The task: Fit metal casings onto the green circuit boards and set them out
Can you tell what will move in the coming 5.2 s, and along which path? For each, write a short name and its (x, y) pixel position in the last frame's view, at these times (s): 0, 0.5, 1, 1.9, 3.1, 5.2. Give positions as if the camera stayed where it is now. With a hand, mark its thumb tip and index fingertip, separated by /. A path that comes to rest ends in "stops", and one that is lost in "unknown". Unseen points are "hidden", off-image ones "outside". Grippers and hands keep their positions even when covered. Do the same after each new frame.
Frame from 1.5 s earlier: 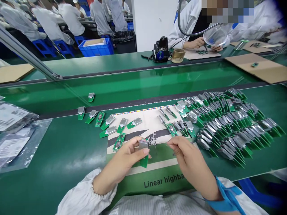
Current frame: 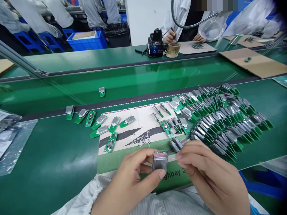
green circuit board with metal casing: (160, 162) (163, 168) (163, 169) (162, 167) (160, 166) (179, 145)
bunch of green circuit boards with metal casings: hidden (0, 104) (0, 104) (0, 104) (0, 104) (68, 92)
left hand: (165, 171)/(164, 160) (169, 178)/(167, 170) (167, 180)/(167, 173) (166, 180)/(166, 169) (164, 176)/(165, 167) (73, 91)/(71, 90)
right hand: (185, 160)/(177, 165) (179, 162)/(175, 171) (177, 164)/(173, 172) (178, 160)/(181, 181) (177, 164)/(181, 181) unknown

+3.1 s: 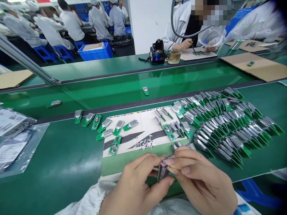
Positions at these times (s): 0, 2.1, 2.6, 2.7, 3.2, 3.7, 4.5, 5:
green circuit board with metal casing: (163, 170) (182, 148) stops
green circuit board with metal casing: (146, 91) hidden hidden hidden (160, 160) (189, 172) (190, 169) (191, 167)
bunch of green circuit boards with metal casings: (55, 103) (78, 98) (68, 134) (66, 134) (71, 136) stops
left hand: (165, 178)/(167, 170) (82, 97)/(80, 95) (73, 137)/(67, 132) (74, 135)/(66, 131) (163, 162)/(165, 157) (193, 195)/(189, 173) (193, 196)/(193, 174) (196, 194)/(194, 174)

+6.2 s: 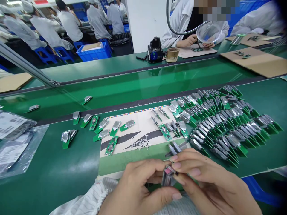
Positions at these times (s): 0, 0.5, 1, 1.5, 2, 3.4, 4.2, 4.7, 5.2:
green circuit board with metal casing: (169, 176) (170, 176) (172, 174) (187, 148) (181, 149) hidden (177, 148) stops
green circuit board with metal casing: (87, 100) (87, 100) (87, 100) (87, 100) hidden (138, 168) (146, 175) stops
left hand: (183, 196)/(182, 177) (181, 193)/(176, 175) (179, 192)/(170, 154) (123, 104)/(119, 100) unknown
right hand: (181, 171)/(188, 180) (180, 171)/(192, 169) (176, 174)/(174, 170) (188, 149)/(187, 146) (180, 153)/(178, 147) (164, 157)/(159, 161) (165, 170)/(166, 189) (165, 168)/(170, 190) (164, 168)/(168, 179)

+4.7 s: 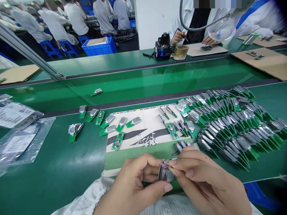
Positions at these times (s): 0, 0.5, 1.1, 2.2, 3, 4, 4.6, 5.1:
green circuit board with metal casing: (166, 172) (165, 172) (165, 171) (172, 107) (163, 115) stops
green circuit board with metal casing: (97, 92) (97, 92) (97, 92) hidden (123, 89) (149, 172) (151, 179) (151, 179)
left hand: (173, 188)/(163, 175) (172, 185)/(167, 174) (171, 185)/(168, 174) (133, 90)/(132, 85) (129, 91)/(129, 90) (161, 175)/(160, 164) (168, 192)/(165, 174) (168, 191)/(166, 175)
right hand: (181, 166)/(191, 188) (179, 165)/(188, 176) (178, 167)/(182, 165) (170, 105)/(173, 104) (137, 136)/(138, 134) (174, 153)/(168, 159) (173, 167)/(166, 183) (173, 168)/(162, 177)

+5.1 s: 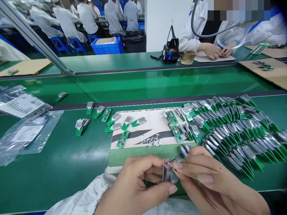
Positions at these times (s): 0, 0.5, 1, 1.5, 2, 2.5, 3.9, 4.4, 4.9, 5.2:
green circuit board with metal casing: (170, 173) (170, 172) (170, 173) (172, 174) (172, 173) (173, 173) (168, 168) (202, 151) stops
green circuit board with metal casing: (61, 96) (61, 96) (61, 96) (61, 96) (61, 96) (61, 96) (61, 96) (61, 96) (119, 89) (127, 87)
left hand: (176, 189)/(175, 174) (174, 189)/(175, 174) (176, 190)/(176, 173) (174, 191)/(178, 173) (178, 190)/(178, 174) (180, 188)/(179, 175) (171, 179)/(173, 169) (153, 136)/(153, 118) (132, 89)/(131, 88) (133, 88)/(131, 87)
right hand: (186, 166)/(175, 174) (186, 175)/(177, 184) (187, 168)/(171, 166) (191, 167)/(178, 163) (184, 168)/(204, 175) (183, 167)/(201, 169) (178, 165)/(183, 159) (203, 159)/(202, 155) (201, 146)/(198, 145) (161, 141)/(158, 144)

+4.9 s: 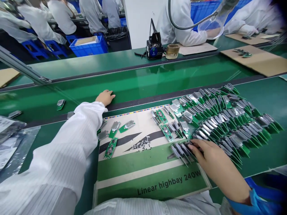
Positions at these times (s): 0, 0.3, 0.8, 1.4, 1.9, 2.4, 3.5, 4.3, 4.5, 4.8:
green circuit board with metal casing: (98, 95) (110, 92) (100, 143) (96, 177) hidden hidden hidden hidden (127, 157) hidden
left hand: (117, 93)/(116, 91) (116, 91)/(114, 91) (115, 140)/(112, 133) (115, 163)/(118, 147) (127, 183)/(130, 159) outside/(137, 202) outside/(137, 201) (148, 185)/(138, 170) (141, 128)/(137, 119) (132, 91)/(130, 87)
right hand: (191, 144)/(189, 143) (151, 146)/(148, 148) (132, 142)/(133, 140) (132, 145)/(128, 147) (150, 168)/(146, 176) (154, 195)/outside (149, 187)/(147, 207) (147, 168)/(145, 159) (150, 135)/(150, 133) (144, 121)/(145, 120)

